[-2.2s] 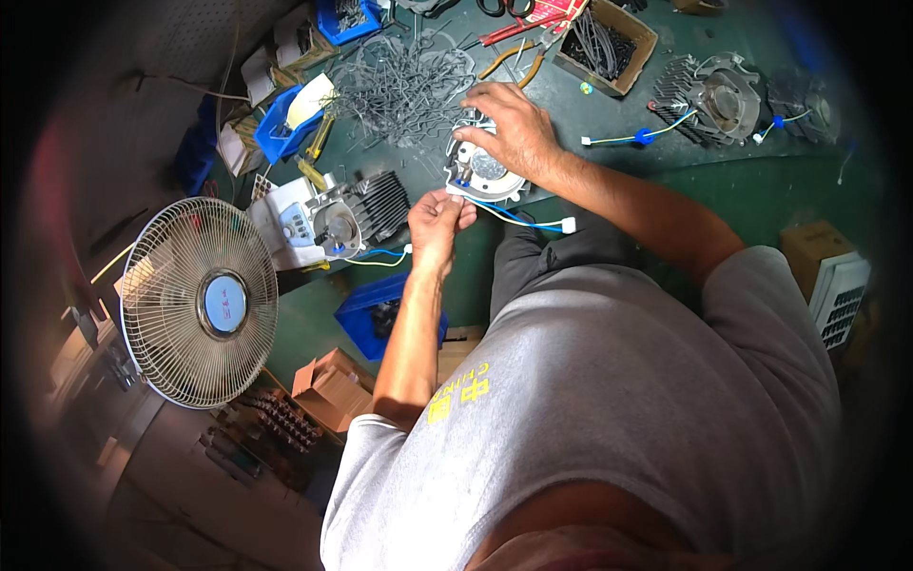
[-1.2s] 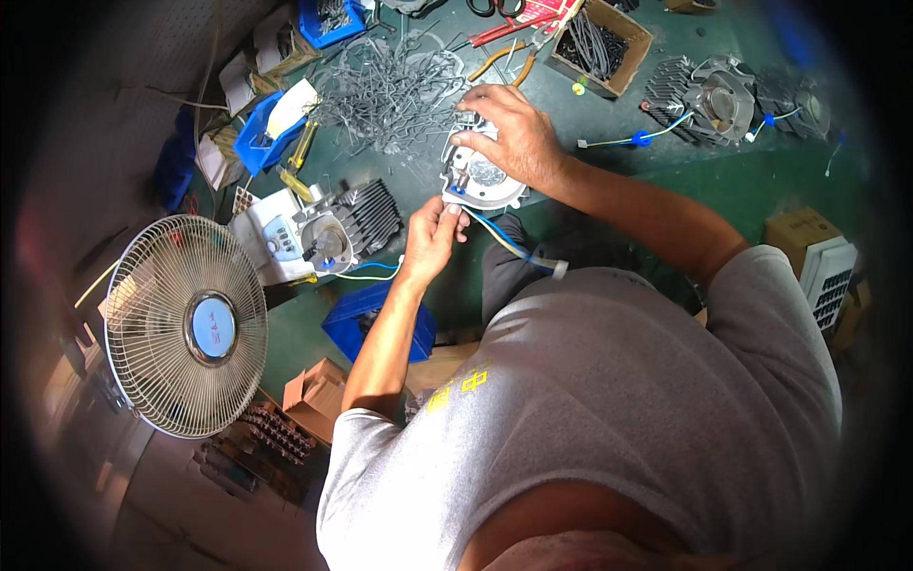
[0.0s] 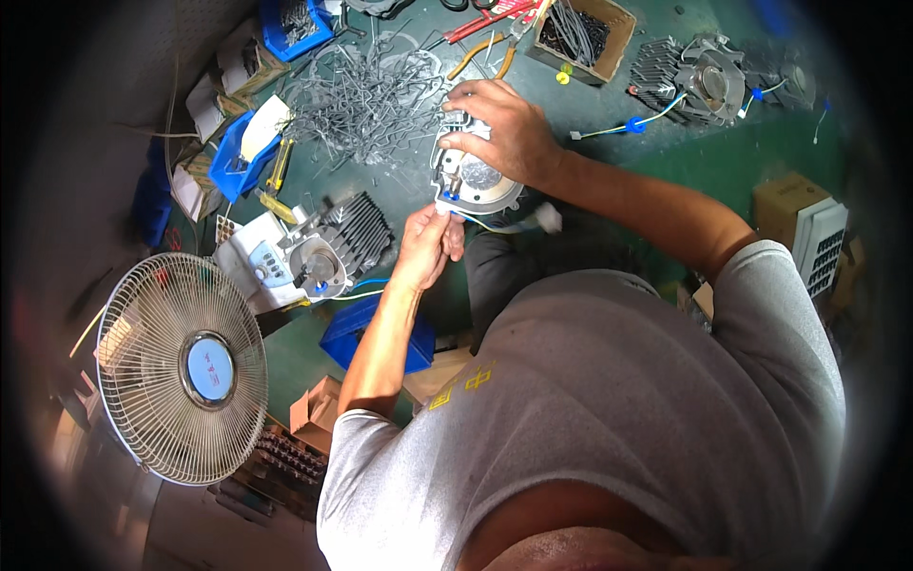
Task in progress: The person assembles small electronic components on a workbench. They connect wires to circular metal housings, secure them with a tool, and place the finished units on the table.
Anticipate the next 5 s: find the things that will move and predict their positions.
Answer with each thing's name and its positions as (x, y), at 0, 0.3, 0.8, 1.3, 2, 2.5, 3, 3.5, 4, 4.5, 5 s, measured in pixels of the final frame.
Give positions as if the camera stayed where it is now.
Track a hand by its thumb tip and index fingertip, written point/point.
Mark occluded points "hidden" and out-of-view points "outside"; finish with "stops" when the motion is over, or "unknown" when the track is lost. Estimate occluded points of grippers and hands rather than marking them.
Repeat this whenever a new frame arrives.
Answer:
left hand: (443, 206)/(459, 220) (451, 207)/(465, 216) (453, 205)/(462, 208) (427, 199)/(450, 205) (536, 203)/(541, 211) (628, 119)/(636, 139) (629, 103)/(632, 116) (643, 78)/(640, 76) (643, 87)/(642, 88) (642, 94)/(639, 94) (651, 107)/(638, 95)
right hand: (452, 143)/(452, 110) (454, 142)/(453, 112) (450, 145)/(452, 111) (438, 145)/(439, 110) (594, 122)/(582, 127) (640, 154)/(633, 171) (650, 180)/(648, 189) (669, 181)/(667, 186) (690, 31)/(695, 4) (677, 42)/(672, 28) (679, 43)/(674, 27)

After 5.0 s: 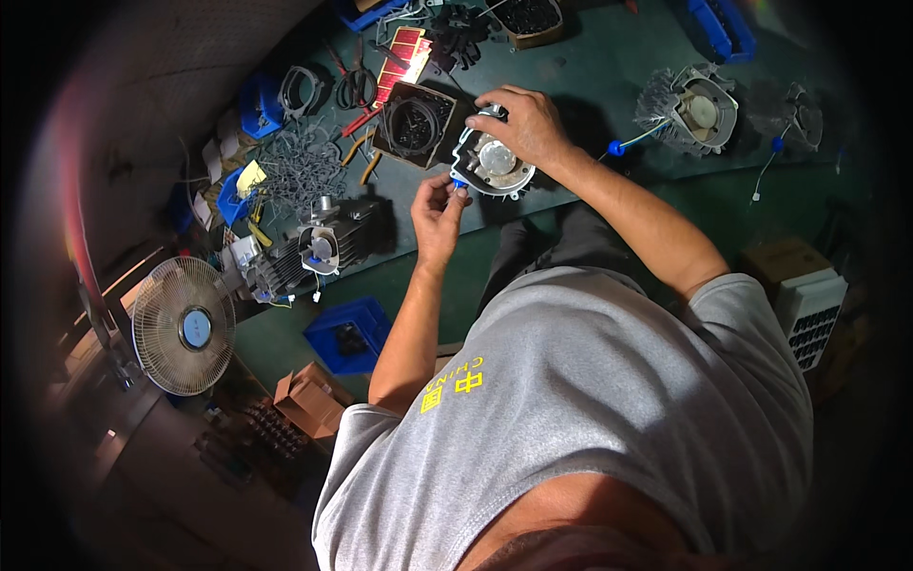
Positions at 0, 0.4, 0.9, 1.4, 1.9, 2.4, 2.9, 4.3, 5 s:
finned metal housing with wires: (495, 157) (496, 158) (490, 154) (474, 160) (474, 163) (494, 161) stops
right hand: (473, 123)/(482, 102) (474, 123)/(484, 103) (470, 117)/(481, 100) (450, 125)/(461, 108) (452, 130)/(463, 113) (473, 122)/(485, 106) (479, 122)/(488, 103) (477, 123)/(487, 105) (471, 127)/(481, 109)

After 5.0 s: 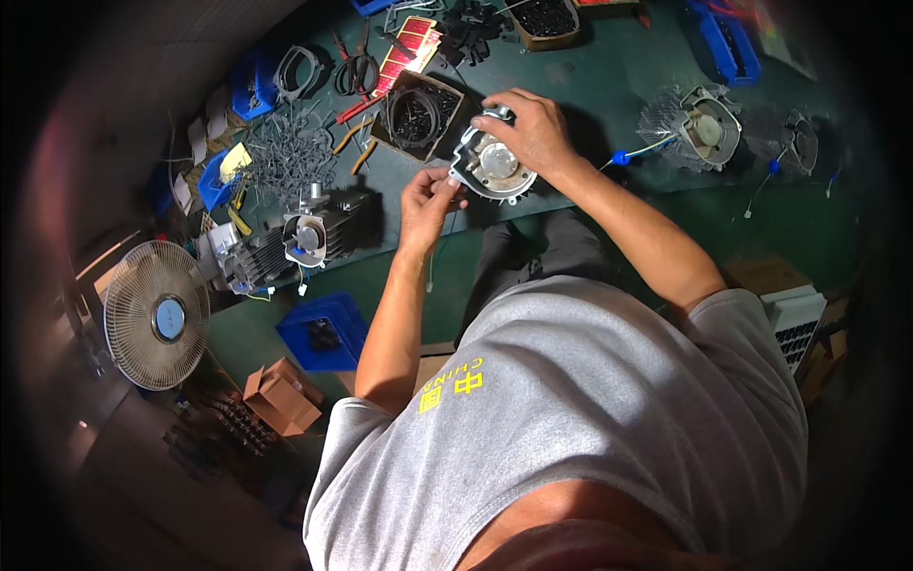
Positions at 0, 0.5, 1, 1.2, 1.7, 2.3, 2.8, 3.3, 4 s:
finned metal housing with wires: (496, 158) (483, 168) (473, 171) (471, 172) (475, 173) (488, 168) (490, 167) (488, 167) (481, 169)
left hand: (456, 181)/(455, 173) (451, 191)/(450, 183) (445, 196)/(436, 182) (445, 195)/(441, 190) (444, 190)/(446, 192) (450, 190)/(457, 197) (454, 190)/(445, 197) (452, 189)/(450, 180) (446, 185)/(448, 185)
right hand: (480, 123)/(491, 106) (463, 132)/(476, 113) (452, 133)/(464, 115) (450, 137)/(461, 118) (454, 134)/(465, 115) (464, 131)/(477, 111) (471, 128)/(485, 108) (471, 128)/(484, 110) (464, 131)/(476, 113)

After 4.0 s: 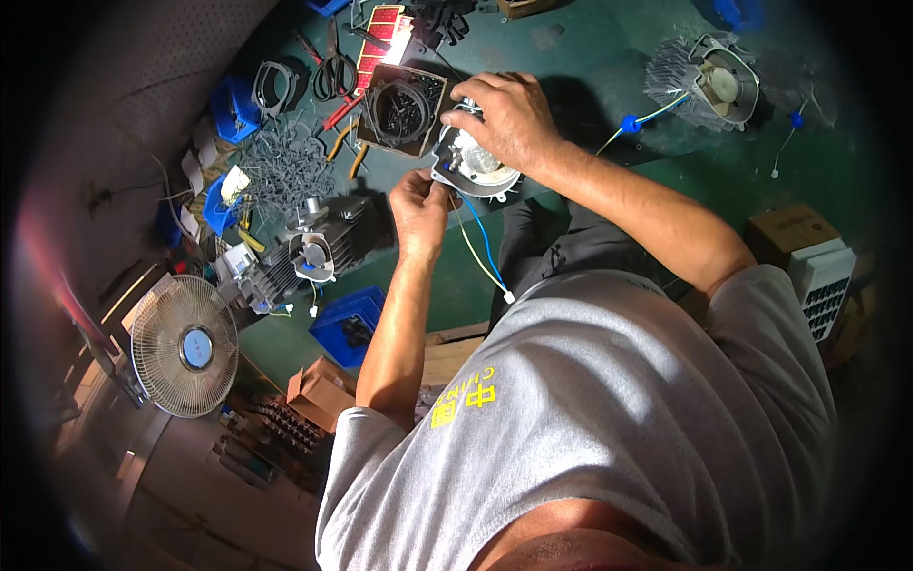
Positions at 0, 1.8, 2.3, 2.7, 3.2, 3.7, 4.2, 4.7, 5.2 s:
finned metal housing with wires: (478, 154) (494, 154) (494, 149) (497, 150) (500, 150) (489, 140) (497, 135) stops
left hand: (444, 175)/(447, 175) (451, 177)/(460, 189) (450, 177)/(466, 189) (468, 182)/(451, 187) (456, 172)/(467, 190) (447, 165)/(452, 166) (424, 167)/(428, 170) (518, 203)/(522, 206) (638, 133)/(641, 137)
right hand: (450, 117)/(460, 95) (460, 117)/(472, 93) (464, 112)/(474, 89) (463, 115)/(475, 92) (465, 115)/(474, 89) (460, 106)/(468, 82) (547, 124)/(556, 113) (605, 128)/(592, 128) (645, 154)/(642, 164)

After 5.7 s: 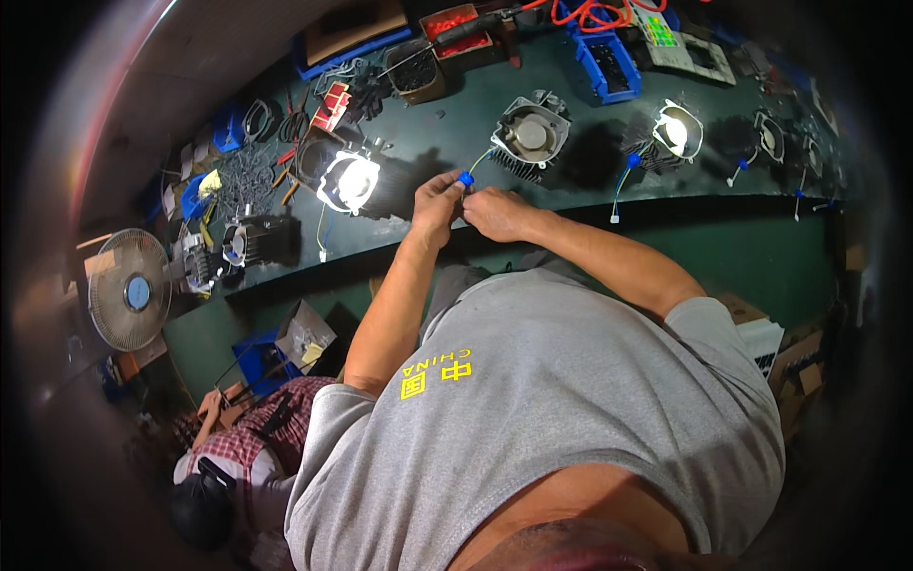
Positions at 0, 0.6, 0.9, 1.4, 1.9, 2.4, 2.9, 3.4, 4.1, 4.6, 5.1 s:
left hand: (462, 183)/(465, 176) (492, 152)/(496, 148) (488, 154)/(493, 154) (486, 162)/(487, 165) (489, 175)/(480, 163) (488, 172)/(484, 166) (486, 171)/(481, 168) (487, 174)/(479, 165) (484, 170)/(485, 170) (484, 162)/(489, 175) (493, 176)/(493, 189)
right hand: (469, 215)/(477, 219) (472, 223)/(486, 225) (500, 141)/(513, 131) (515, 113)/(524, 100) stops

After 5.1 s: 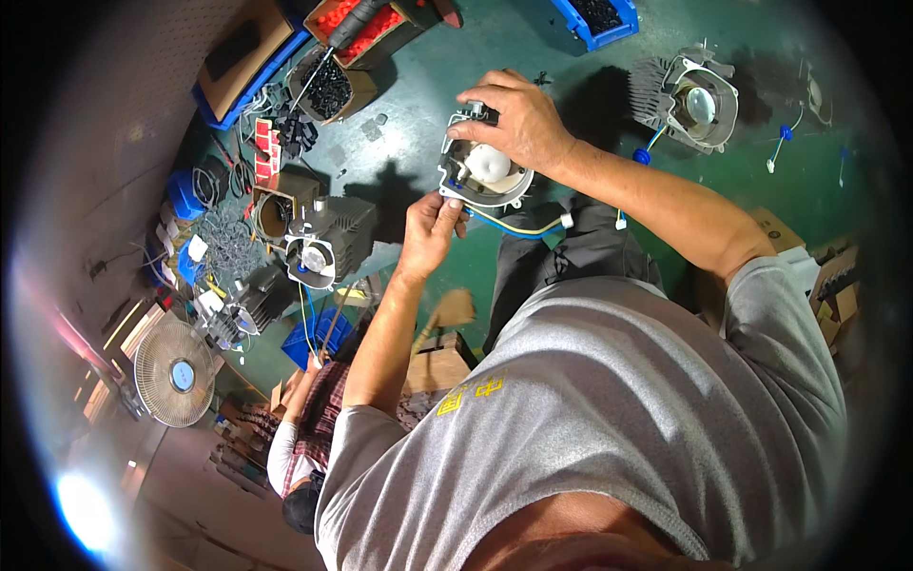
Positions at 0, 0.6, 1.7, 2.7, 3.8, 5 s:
left hand: (458, 200)/(464, 210) (459, 199)/(455, 208) (455, 205)/(440, 191) (451, 199)/(449, 196) (457, 203)/(447, 209) (455, 202)/(469, 217)

